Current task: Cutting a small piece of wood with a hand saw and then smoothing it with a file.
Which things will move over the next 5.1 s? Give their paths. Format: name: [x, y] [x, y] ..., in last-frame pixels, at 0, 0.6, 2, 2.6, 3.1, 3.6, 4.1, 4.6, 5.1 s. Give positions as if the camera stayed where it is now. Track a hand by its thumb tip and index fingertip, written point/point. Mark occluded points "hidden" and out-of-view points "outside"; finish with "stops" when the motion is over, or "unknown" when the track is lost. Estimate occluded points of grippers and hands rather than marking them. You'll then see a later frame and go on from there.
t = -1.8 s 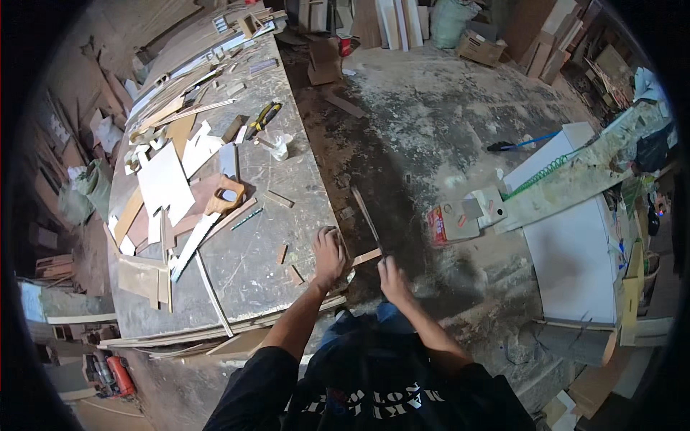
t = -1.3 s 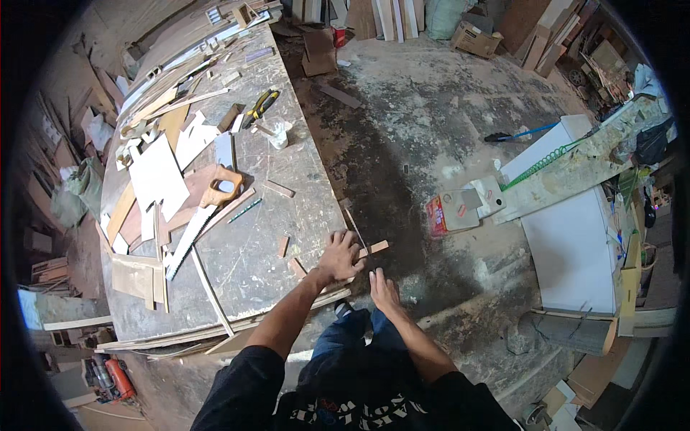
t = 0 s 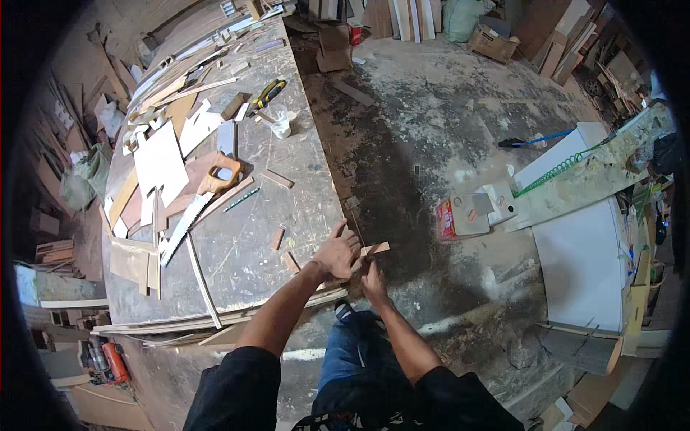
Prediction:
thin saw blade with dark handle: [362, 239] [364, 239] [368, 256] [370, 246] [367, 251] [372, 240] [365, 259] [362, 227] [360, 229]
right hand: [361, 271]/[367, 260] [358, 262]/[360, 254] [360, 253]/[361, 251] [355, 253]/[357, 254] [356, 247]/[355, 243] [356, 248]/[354, 247] [364, 269]/[369, 261] [368, 269]/[378, 260] [367, 264]/[376, 251]

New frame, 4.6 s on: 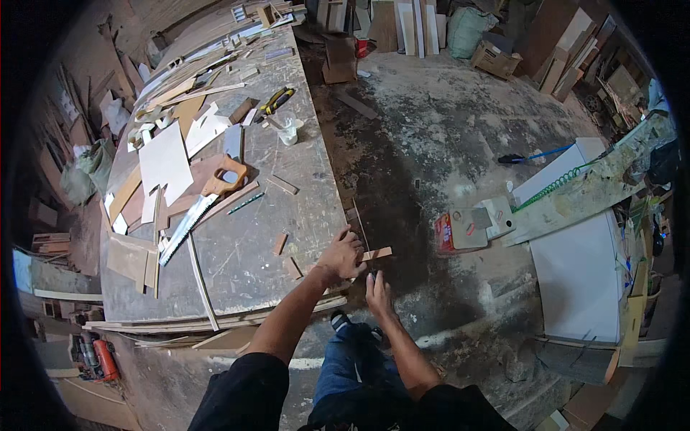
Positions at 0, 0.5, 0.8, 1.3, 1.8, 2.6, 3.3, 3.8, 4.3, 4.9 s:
thin saw blade with dark handle: [363, 236] [361, 239] [367, 238] [365, 239] [366, 241] [385, 291] [364, 242] [366, 246] [369, 265] [367, 264]
right hand: [368, 277]/[378, 269] [367, 273]/[376, 261] [362, 273]/[371, 263] [361, 269]/[368, 260] [358, 262]/[363, 255] [372, 306]/[375, 303] [367, 278]/[375, 269] [361, 278]/[367, 271] [359, 267]/[363, 259] [364, 259]/[362, 258]

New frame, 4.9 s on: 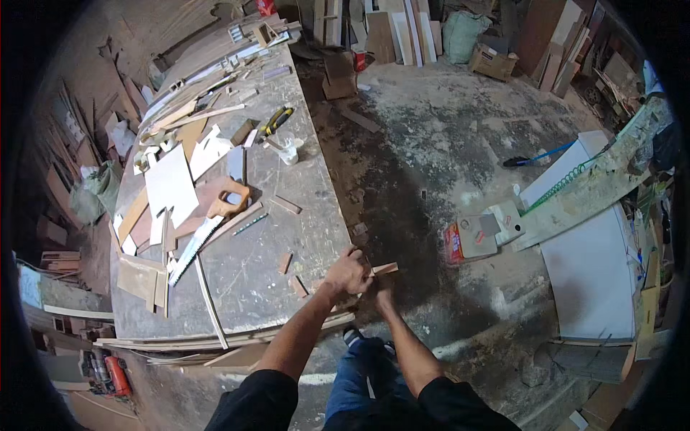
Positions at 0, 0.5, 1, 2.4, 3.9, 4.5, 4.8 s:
right hand: [372, 274]/[370, 273] [374, 268]/[368, 267] [375, 275]/[370, 276] [367, 277]/[372, 273] [369, 273]/[372, 275] [365, 274]/[366, 269] [368, 267]/[369, 257]

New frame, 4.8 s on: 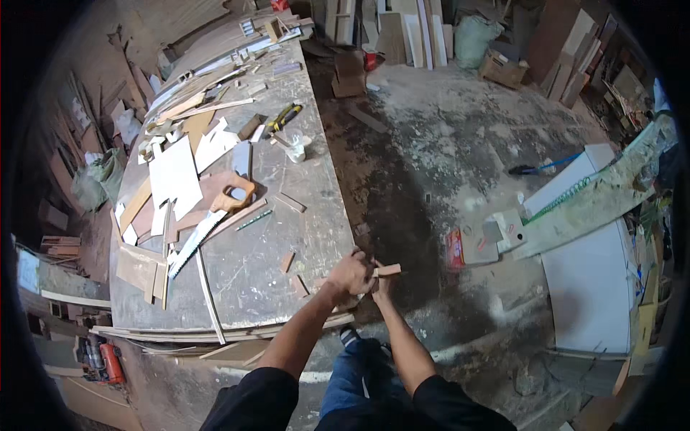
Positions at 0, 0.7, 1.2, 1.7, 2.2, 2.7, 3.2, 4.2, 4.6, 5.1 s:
right hand: [370, 269]/[372, 259] [377, 266]/[369, 263] [364, 274]/[362, 272] [364, 271]/[362, 273] [370, 264]/[365, 265] [374, 260]/[367, 262] [370, 265]/[367, 270] [368, 269]/[367, 277] [371, 259]/[371, 265] [379, 260]/[374, 264]

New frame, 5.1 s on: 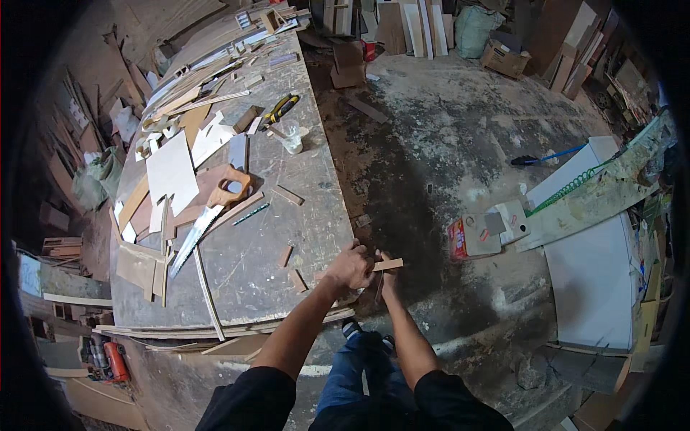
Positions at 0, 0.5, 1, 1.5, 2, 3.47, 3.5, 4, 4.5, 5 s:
narrow wooden strip: [382, 265] [382, 265] [381, 265] [382, 264] [382, 266] [370, 258] [366, 255] [321, 253] [340, 273] [332, 273]
thin saw blade with dark handle: [379, 284] [376, 282] [371, 278] [370, 276] [375, 286] [445, 330] [447, 330] [378, 260] [341, 273] [332, 267]
left hand: [373, 274]/[367, 270] [374, 274]/[367, 269] [373, 277]/[364, 271] [374, 275]/[367, 269] [374, 275]/[366, 269] [362, 273]/[360, 263] [358, 270]/[356, 262] [320, 266]/[318, 263] [334, 285]/[335, 276] [323, 283]/[325, 273]
right hand: [380, 253]/[375, 256] [374, 263]/[373, 258] [368, 266]/[374, 264] [370, 253]/[369, 254] [373, 246]/[373, 253] [425, 358]/[429, 357] [427, 354]/[431, 355] [376, 318]/[387, 310] [353, 320]/[353, 299] [352, 313]/[350, 292]

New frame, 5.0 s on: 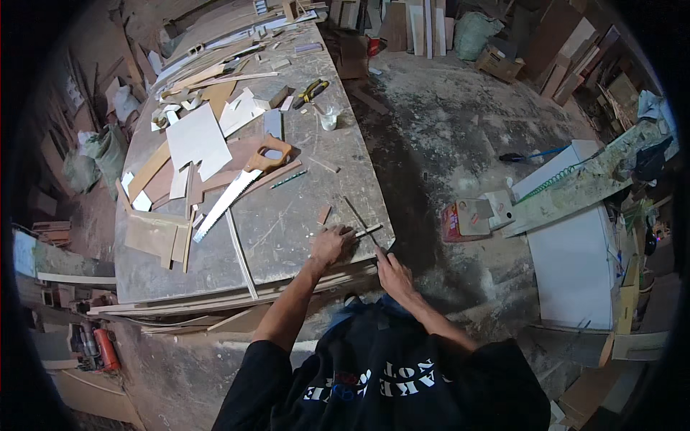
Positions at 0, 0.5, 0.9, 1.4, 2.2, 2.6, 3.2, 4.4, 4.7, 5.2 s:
narrow wooden strip: [361, 233] [366, 237] [365, 236] [365, 239] [365, 238] [345, 226] [321, 223] stops
thin saw blade with dark handle: [363, 226] [363, 224] [359, 228] [363, 235] [389, 269] [424, 286] [339, 235] [314, 218] [331, 233] [372, 253]
left hand: [353, 241]/[354, 233] [359, 247]/[356, 241] [359, 247]/[355, 243] [361, 248]/[357, 245] [361, 247]/[357, 244] [343, 237]/[338, 235] [316, 236]/[315, 232] stops
right hand: [379, 266]/[378, 248] [377, 269]/[376, 251] [381, 272]/[379, 253] [388, 280]/[383, 259] [412, 306]/[407, 289] [439, 326]/[436, 310] [365, 272]/[356, 252] [344, 249]/[332, 232] [364, 263]/[351, 247] [399, 287]/[388, 270]

